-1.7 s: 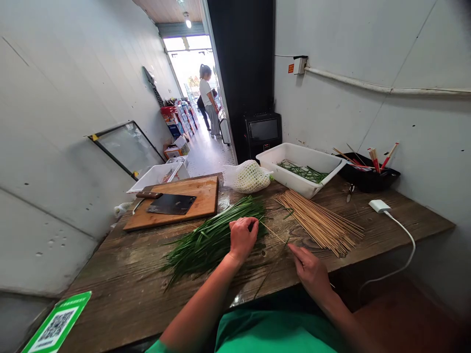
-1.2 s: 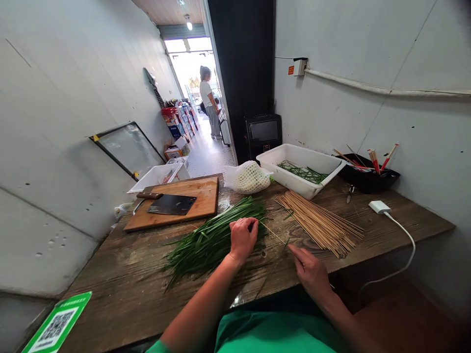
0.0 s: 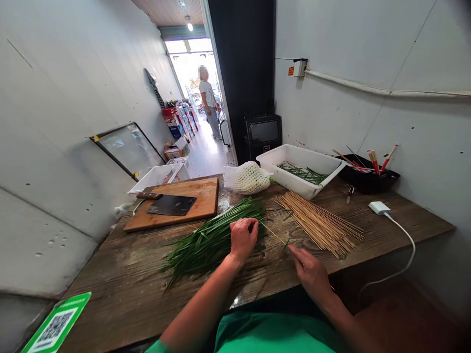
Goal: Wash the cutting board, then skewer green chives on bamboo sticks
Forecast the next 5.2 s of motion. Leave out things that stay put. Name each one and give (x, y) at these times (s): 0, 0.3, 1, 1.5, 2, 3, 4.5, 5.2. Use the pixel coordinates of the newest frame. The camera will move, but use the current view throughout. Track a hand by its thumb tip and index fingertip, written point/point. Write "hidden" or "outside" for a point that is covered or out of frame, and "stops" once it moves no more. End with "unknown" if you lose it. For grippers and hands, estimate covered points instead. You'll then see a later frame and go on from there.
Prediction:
left hand: (256, 223)/(258, 224) (257, 223)/(258, 224) (258, 224)/(261, 225) (269, 232)/(271, 234) (263, 229)/(264, 229) (255, 223)/(258, 221) (256, 224)/(259, 223) (267, 232)/(270, 232)

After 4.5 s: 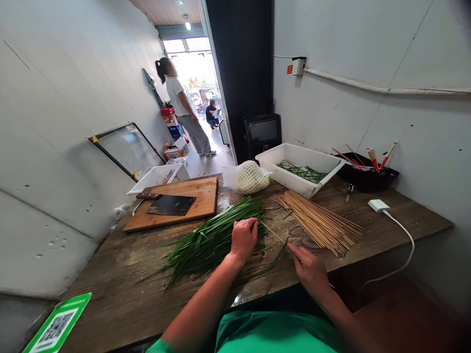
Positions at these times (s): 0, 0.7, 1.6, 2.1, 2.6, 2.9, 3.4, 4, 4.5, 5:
left hand: (256, 223)/(259, 222) (267, 231)/(269, 231) (253, 234)/(253, 231) (253, 229)/(254, 232) (253, 224)/(254, 225) (252, 222)/(254, 222) (253, 223)/(254, 223) (258, 224)/(257, 224) (257, 223)/(258, 220) (255, 220)/(257, 220)

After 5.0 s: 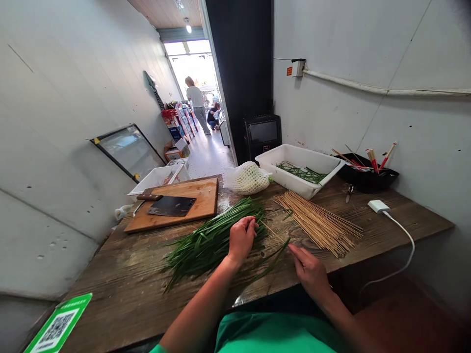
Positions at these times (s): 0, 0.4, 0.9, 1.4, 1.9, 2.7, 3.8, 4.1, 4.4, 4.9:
left hand: (255, 220)/(257, 220) (256, 221)/(259, 222) (257, 223)/(260, 223) (257, 224)/(261, 224) (277, 240)/(279, 241) (261, 224)/(262, 223) (257, 223)/(259, 220) (257, 223)/(260, 220) (258, 224)/(261, 221) (275, 238)/(279, 238)

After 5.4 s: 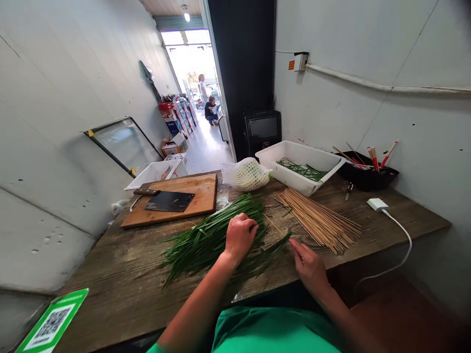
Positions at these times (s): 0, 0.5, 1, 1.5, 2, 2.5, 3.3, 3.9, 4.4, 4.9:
left hand: (257, 226)/(257, 226) (262, 239)/(259, 237) (262, 234)/(259, 236) (255, 221)/(258, 221) (256, 220)/(259, 218) (256, 219)/(261, 218) (278, 238)/(280, 240) (267, 236)/(265, 237) (263, 225)/(266, 223) (259, 218)/(263, 215)

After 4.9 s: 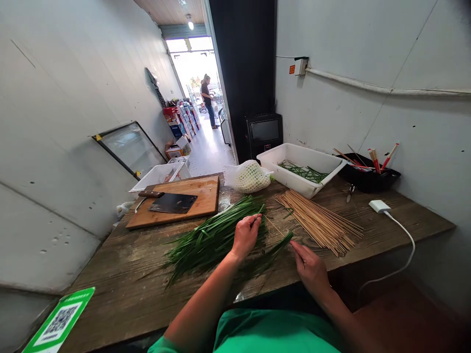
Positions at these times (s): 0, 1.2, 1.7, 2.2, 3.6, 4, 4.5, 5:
left hand: (260, 219)/(263, 217) (258, 221)/(263, 217) (257, 222)/(263, 216) (258, 224)/(264, 218) (255, 232)/(255, 233) (256, 224)/(259, 223) stops

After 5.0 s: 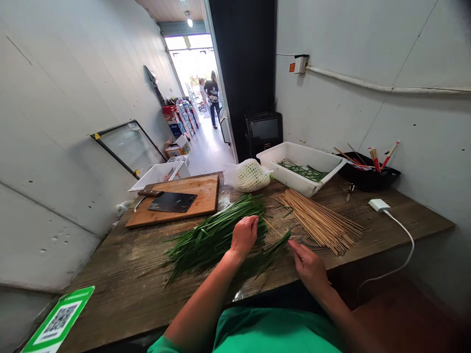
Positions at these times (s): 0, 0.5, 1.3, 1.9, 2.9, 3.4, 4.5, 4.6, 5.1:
left hand: (257, 219)/(259, 219) (257, 219)/(260, 220) (259, 221)/(262, 223) (276, 235)/(277, 237) (261, 234)/(259, 236) (257, 221)/(258, 218) stops

